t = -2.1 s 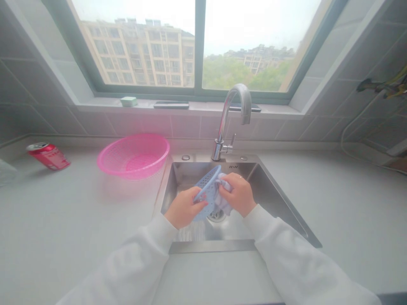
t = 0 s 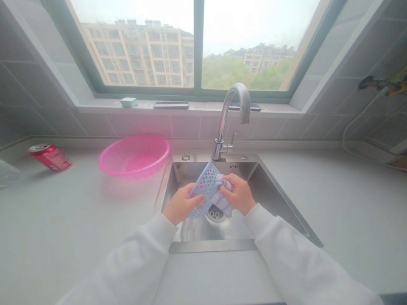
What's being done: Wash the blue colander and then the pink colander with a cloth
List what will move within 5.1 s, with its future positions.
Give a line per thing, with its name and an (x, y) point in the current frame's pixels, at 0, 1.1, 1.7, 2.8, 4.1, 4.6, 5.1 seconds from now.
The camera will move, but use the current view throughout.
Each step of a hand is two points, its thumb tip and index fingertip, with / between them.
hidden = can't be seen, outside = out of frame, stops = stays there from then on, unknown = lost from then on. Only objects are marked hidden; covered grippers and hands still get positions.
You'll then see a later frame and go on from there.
blue colander: (205, 188) (205, 190) (205, 188) (203, 198) (204, 193) (205, 193) (207, 195)
lavender cloth: (222, 196) (220, 200) (214, 202) (232, 193) (221, 199) (223, 197) (229, 196)
left hand: (205, 197)/(206, 190) (205, 206)/(206, 206) (204, 204)/(204, 204) (204, 205)/(199, 196) (206, 207)/(217, 191) (204, 208)/(217, 193) (203, 211)/(216, 195)
right hand: (220, 186)/(218, 184) (218, 189)/(217, 187) (212, 199)/(211, 196) (232, 175)/(230, 176) (216, 192)/(215, 190) (219, 188)/(217, 187) (224, 183)/(221, 181)

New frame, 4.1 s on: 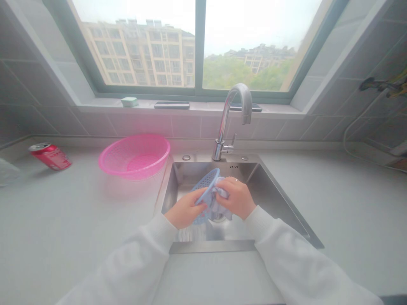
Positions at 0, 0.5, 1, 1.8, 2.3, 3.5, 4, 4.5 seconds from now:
blue colander: (205, 193) (206, 193) (207, 195) (200, 211) (197, 214) (206, 197) stops
lavender cloth: (221, 199) (223, 197) (230, 196) (220, 201) (219, 200) (227, 195) (227, 194) (223, 197)
left hand: (206, 207)/(218, 191) (205, 208)/(218, 193) (204, 211)/(217, 196) (209, 208)/(208, 198) (204, 195)/(199, 198) (205, 205)/(203, 207) stops
right hand: (217, 192)/(216, 190) (219, 188)/(218, 187) (225, 183)/(222, 181) (217, 191)/(215, 188) (216, 190)/(215, 188) (224, 182)/(222, 181) (223, 182)/(221, 182) (220, 186)/(218, 185)

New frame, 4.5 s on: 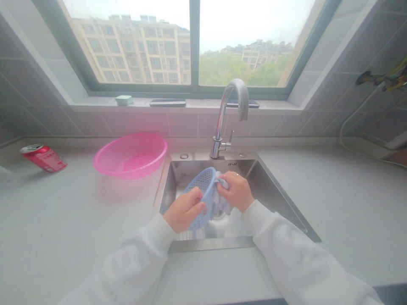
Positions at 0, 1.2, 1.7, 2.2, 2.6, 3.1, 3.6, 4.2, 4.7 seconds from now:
blue colander: (202, 195) (200, 195) (201, 193) (199, 190) (200, 187) (201, 187) (207, 192) (207, 193) (201, 196)
lavender cloth: (222, 195) (227, 189) (217, 201) (214, 207) (212, 204) (217, 201) (231, 190) stops
left hand: (203, 203)/(201, 205) (195, 201)/(197, 185) (202, 212)/(207, 196) (199, 209)/(210, 196) (199, 208)/(211, 196) (199, 208)/(210, 198) (200, 215)/(215, 205) (202, 210)/(213, 194) (200, 190)/(196, 189)
right hand: (218, 184)/(216, 183) (230, 172)/(228, 173) (212, 193)/(212, 190) (210, 197)/(209, 195) (210, 200)/(209, 197) (213, 193)/(213, 192) (227, 176)/(226, 175) (228, 175)/(227, 174) (231, 174)/(229, 173)

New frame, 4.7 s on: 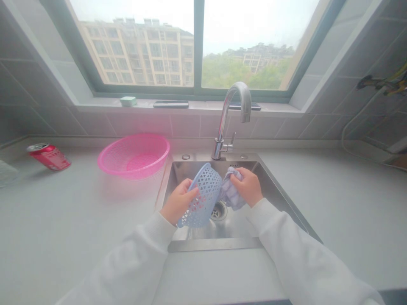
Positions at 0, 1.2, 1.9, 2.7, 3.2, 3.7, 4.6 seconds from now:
blue colander: (202, 197) (203, 191) (209, 191) (210, 184) (207, 192) (203, 190) (202, 191)
lavender cloth: (231, 190) (219, 203) (233, 190) (236, 187) (233, 188) (220, 198) (217, 206)
left hand: (202, 191)/(197, 189) (201, 213)/(218, 184) (207, 204)/(206, 180) (200, 199)/(202, 180) (207, 204)/(208, 187) (206, 215)/(216, 186) (201, 216)/(212, 181)
right hand: (232, 175)/(231, 175) (214, 193)/(213, 191) (232, 173)/(231, 175) (237, 171)/(235, 172) (236, 172)/(233, 173) (217, 189)/(216, 188) (211, 197)/(211, 195)

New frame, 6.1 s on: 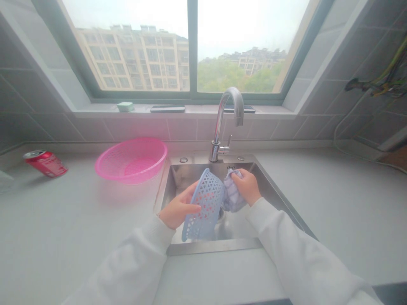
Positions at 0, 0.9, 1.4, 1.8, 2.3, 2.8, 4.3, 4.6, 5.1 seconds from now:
blue colander: (205, 205) (198, 195) (197, 194) (200, 198) (206, 203) (201, 202) (200, 203) (199, 199) (198, 195)
lavender cloth: (232, 191) (213, 208) (212, 222) (219, 202) (230, 192) (229, 193) (224, 193) (218, 209) (215, 211)
left hand: (205, 210)/(208, 180) (206, 210)/(211, 193) (201, 217)/(217, 195) (202, 220)/(219, 201) (207, 221)/(216, 196) (200, 189)/(205, 190) (203, 203)/(203, 196) (203, 211)/(211, 202) (202, 210)/(210, 203)
right hand: (233, 174)/(231, 175) (212, 199)/(210, 197) (205, 212)/(203, 210) (216, 192)/(215, 191) (226, 177)/(226, 179) (229, 176)/(228, 178) (223, 182)/(222, 182) (213, 195)/(211, 193) (210, 200)/(208, 198)

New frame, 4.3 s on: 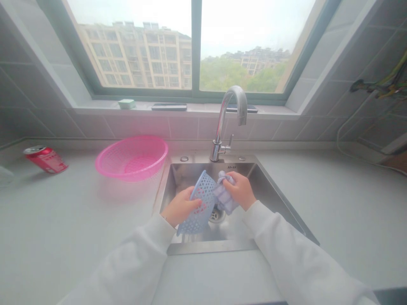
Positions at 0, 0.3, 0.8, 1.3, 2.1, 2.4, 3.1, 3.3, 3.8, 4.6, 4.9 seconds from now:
blue colander: (200, 202) (199, 199) (198, 195) (198, 193) (205, 196) (199, 191) (204, 185) (200, 198) (200, 192) (201, 200) (200, 199)
lavender cloth: (224, 193) (218, 209) (215, 211) (212, 217) (223, 201) (211, 213) (233, 191) (231, 191) (232, 191) (227, 191) (217, 207)
left hand: (203, 203)/(203, 196) (203, 212)/(211, 202) (202, 210)/(210, 203) (200, 211)/(208, 206) (202, 213)/(210, 207) (199, 210)/(208, 205) (197, 200)/(198, 180) (203, 198)/(201, 185) (200, 197)/(198, 186) (205, 208)/(206, 190) (204, 216)/(215, 195)
right hand: (224, 182)/(222, 182) (213, 195)/(211, 193) (210, 200)/(208, 198) (206, 208)/(205, 206) (221, 185)/(219, 184) (206, 204)/(207, 204) (234, 173)/(234, 177) (234, 173)/(233, 177) (234, 173)/(234, 176) (228, 179)/(226, 180) (213, 192)/(213, 192)

